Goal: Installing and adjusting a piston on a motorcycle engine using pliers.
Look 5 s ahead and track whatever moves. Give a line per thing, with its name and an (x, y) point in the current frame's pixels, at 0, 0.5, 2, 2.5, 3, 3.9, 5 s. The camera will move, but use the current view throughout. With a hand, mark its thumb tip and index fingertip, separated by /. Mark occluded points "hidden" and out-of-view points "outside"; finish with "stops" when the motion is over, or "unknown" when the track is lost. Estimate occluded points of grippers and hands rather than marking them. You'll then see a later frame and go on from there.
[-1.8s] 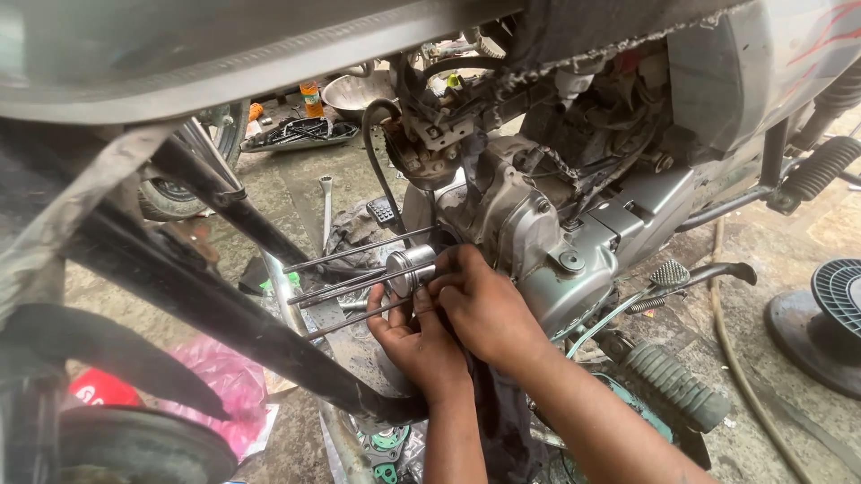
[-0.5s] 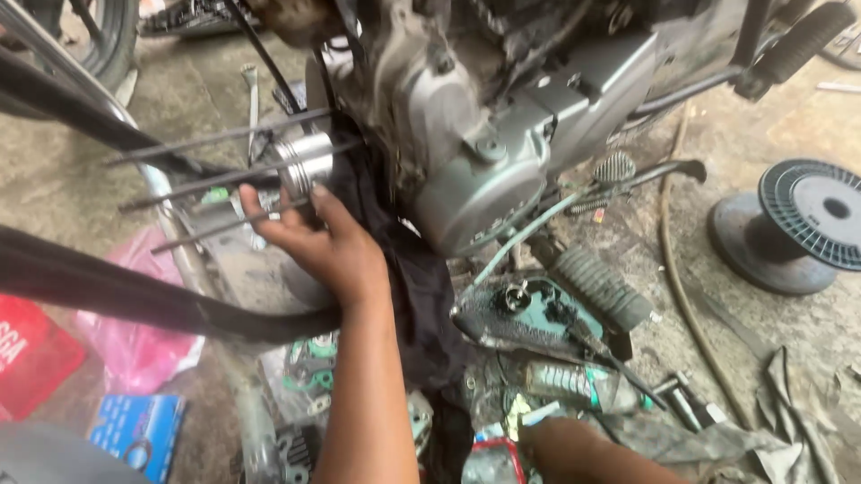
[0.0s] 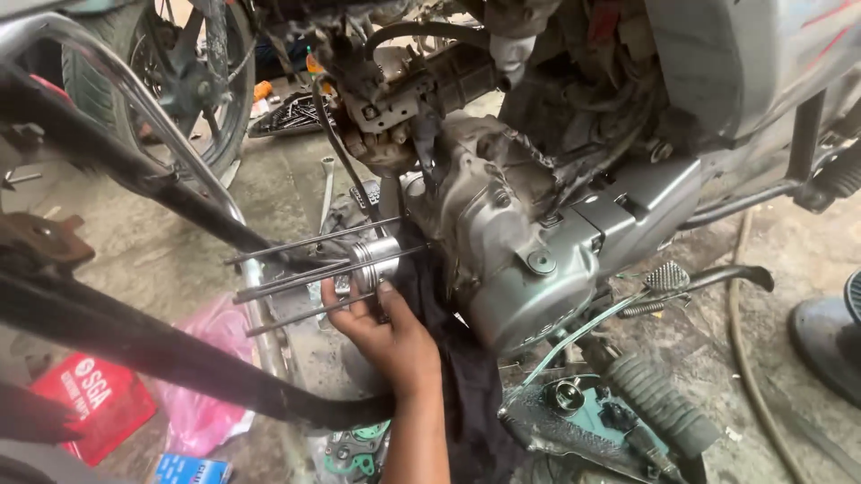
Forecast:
red-handled long-nose pliers: hidden (515, 409) hidden hidden (447, 365) (427, 351) (427, 334)
silver piston: (375, 262) (383, 253) hidden (485, 278) (376, 286) (379, 285) (381, 274)
left hand: (386, 287)/(330, 277) (392, 279)/(331, 272) (355, 264)/(309, 261) (306, 321)/(256, 322) (383, 310)/(337, 301) (387, 309)/(343, 296) (390, 300)/(345, 290)

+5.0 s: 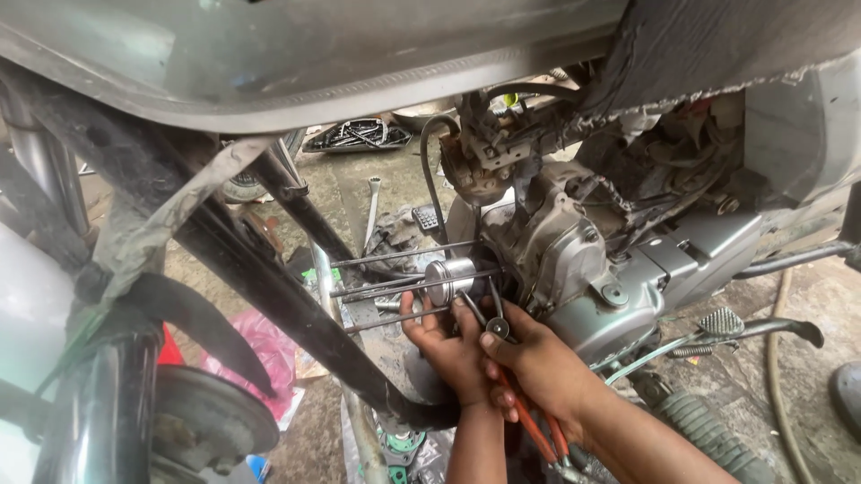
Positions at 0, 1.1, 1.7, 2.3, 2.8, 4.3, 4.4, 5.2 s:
red-handled long-nose pliers: (503, 340) (507, 332) (506, 328) (503, 327) (496, 326) (488, 328) stops
left hand: (458, 305)/(411, 292) (462, 292)/(437, 274) (460, 289)/(423, 274) (458, 287)/(430, 271) (458, 286)/(431, 268) (451, 290)/(417, 273) stops
right hand: (484, 335)/(474, 316) (479, 326)/(480, 310) (480, 313)/(476, 307) (473, 317)/(479, 320) (470, 308)/(472, 320) (466, 322)/(479, 289) (470, 322)/(480, 289) (465, 314)/(472, 287)

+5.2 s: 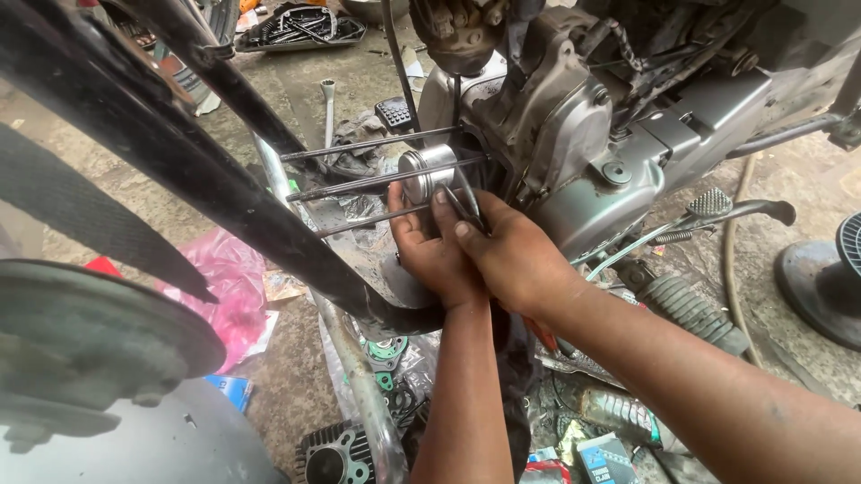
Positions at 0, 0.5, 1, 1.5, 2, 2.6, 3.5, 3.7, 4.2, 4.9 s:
red-handled long-nose pliers: (486, 237) (478, 245) (482, 238) (482, 237) (477, 242) (465, 240) (480, 237) (480, 238) (478, 233) (487, 240)
right hand: (460, 224)/(464, 196) (455, 238)/(467, 190) (457, 234)/(470, 192) (452, 235)/(467, 191) (446, 243)/(469, 192) (442, 254)/(445, 190) (447, 231)/(464, 195) (448, 231)/(465, 194) (452, 225)/(463, 191) (454, 226)/(467, 211)

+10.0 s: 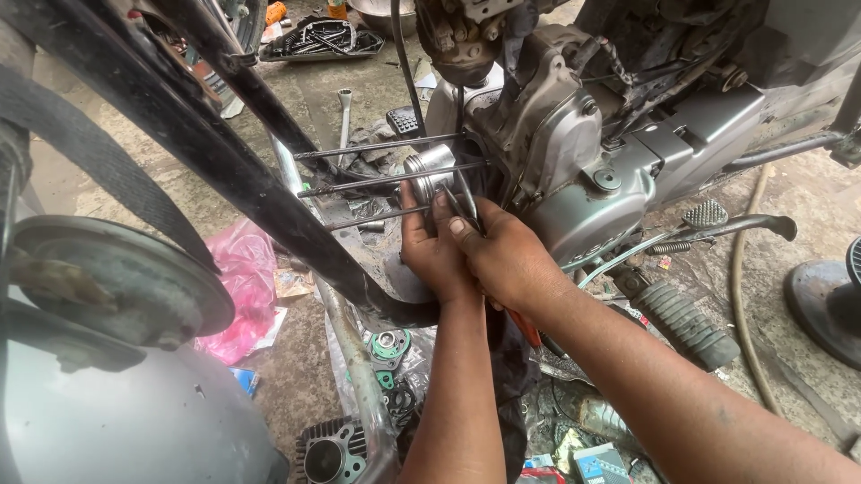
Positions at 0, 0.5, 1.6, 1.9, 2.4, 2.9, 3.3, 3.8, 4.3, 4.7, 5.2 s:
right hand: (451, 219)/(469, 206) (452, 219)/(468, 205) (450, 222)/(464, 205) (448, 226)/(465, 197) (448, 225)/(459, 202) (446, 216)/(460, 203) (450, 213)/(451, 218) (452, 213)/(454, 227) (455, 213)/(463, 218) (458, 212)/(472, 209) (452, 214)/(464, 209)

